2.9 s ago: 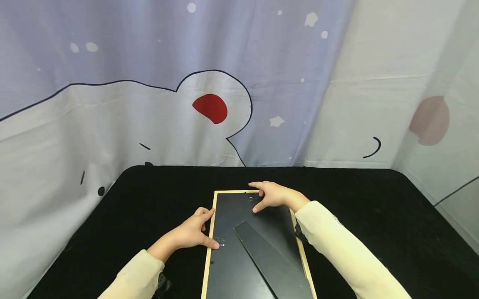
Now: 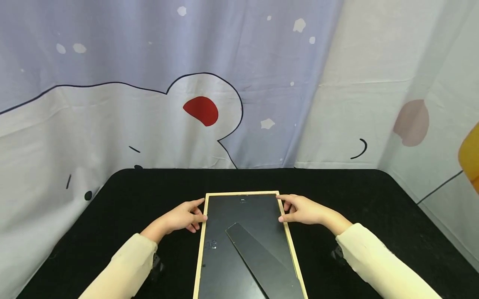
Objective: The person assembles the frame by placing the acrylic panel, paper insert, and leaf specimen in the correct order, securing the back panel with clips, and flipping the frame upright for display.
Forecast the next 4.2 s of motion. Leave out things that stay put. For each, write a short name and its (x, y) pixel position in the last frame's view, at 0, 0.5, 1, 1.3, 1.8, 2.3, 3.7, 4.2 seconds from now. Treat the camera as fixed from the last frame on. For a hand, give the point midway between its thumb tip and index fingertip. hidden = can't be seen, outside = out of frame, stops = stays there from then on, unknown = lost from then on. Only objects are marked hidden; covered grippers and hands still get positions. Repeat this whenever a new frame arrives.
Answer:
left hand: (204, 207) (205, 203) (206, 204) (207, 204) (206, 203) (204, 225) (204, 254) unknown
right hand: (275, 206) (284, 215) (281, 216) (281, 217) (281, 217) (284, 226) (289, 243) unknown

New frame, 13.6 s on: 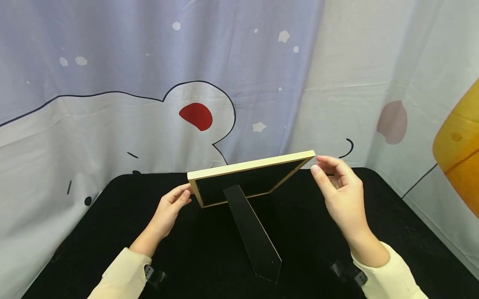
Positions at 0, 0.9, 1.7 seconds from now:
left hand: (191, 187) (200, 192) unknown
right hand: (309, 165) (301, 152) unknown

